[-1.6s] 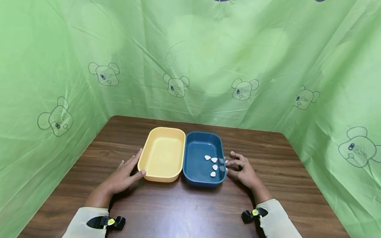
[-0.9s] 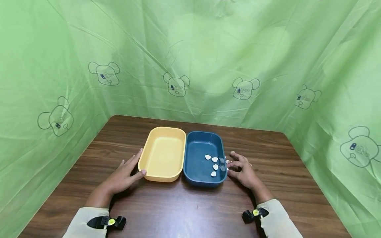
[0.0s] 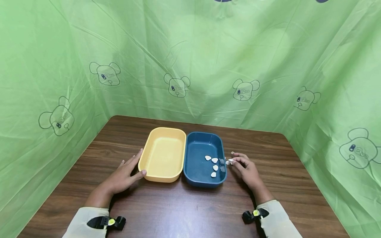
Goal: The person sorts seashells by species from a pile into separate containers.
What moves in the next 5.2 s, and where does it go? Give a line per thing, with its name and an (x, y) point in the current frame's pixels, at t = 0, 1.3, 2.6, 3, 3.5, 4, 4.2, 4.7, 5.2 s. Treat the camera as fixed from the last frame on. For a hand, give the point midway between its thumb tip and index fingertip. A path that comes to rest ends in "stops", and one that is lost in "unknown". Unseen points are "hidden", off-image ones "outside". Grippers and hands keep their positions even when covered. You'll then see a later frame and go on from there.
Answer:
broad white seashell: (232, 161) (236, 155) (222, 161) (215, 168) stops
right hand: (231, 163) (238, 158) (221, 164) (221, 164) (224, 162) (229, 160) (229, 161) (230, 163) (232, 165)

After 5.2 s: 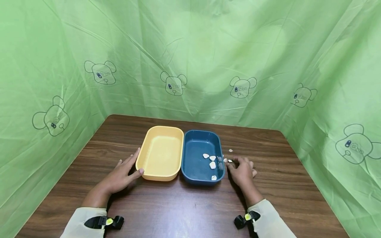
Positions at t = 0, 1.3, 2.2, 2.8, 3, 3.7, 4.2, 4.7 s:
small white seashell with dark tip: (230, 161) (230, 161) (230, 160) (231, 158) (233, 155) (219, 146) (201, 147) (185, 152)
right hand: (230, 163) (230, 163) (230, 162) (232, 159) (233, 158) (219, 148) (200, 148) (183, 154)

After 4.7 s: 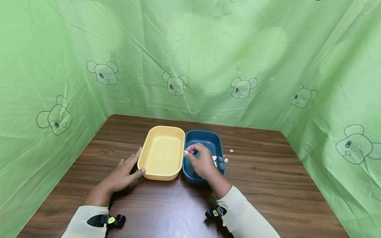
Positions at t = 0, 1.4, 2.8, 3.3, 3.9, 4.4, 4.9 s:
small white seashell with dark tip: (186, 152) (168, 173) stops
right hand: (184, 153) (185, 152) (230, 143) (233, 148) (233, 151) stops

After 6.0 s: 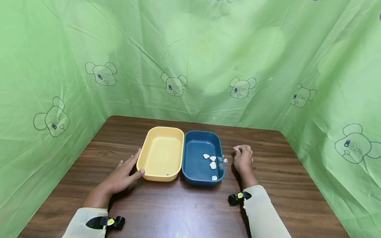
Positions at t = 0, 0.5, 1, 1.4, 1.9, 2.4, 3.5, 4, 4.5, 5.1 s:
small cream seashell: (235, 148) (235, 143) (231, 140) (224, 139) (211, 140) (194, 145) (175, 165) stops
right hand: (235, 150) (236, 145) (232, 142) (224, 141) (211, 141) (194, 146) (175, 153) (179, 151) (190, 148) (211, 145)

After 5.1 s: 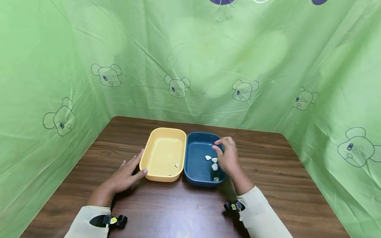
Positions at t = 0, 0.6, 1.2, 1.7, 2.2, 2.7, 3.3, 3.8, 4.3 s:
right hand: (213, 146) (228, 150) (226, 160) (226, 164) (226, 164) (226, 164) (226, 164) (227, 161) (231, 158)

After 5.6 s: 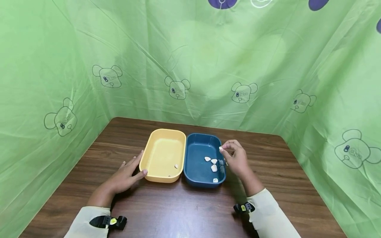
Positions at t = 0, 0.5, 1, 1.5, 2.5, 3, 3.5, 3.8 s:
small white seashell: (221, 148) (211, 150) (200, 151) (191, 150) (176, 170) stops
right hand: (220, 150) (210, 152) (199, 153) (191, 153) (180, 156) (184, 156) (200, 152) (211, 151)

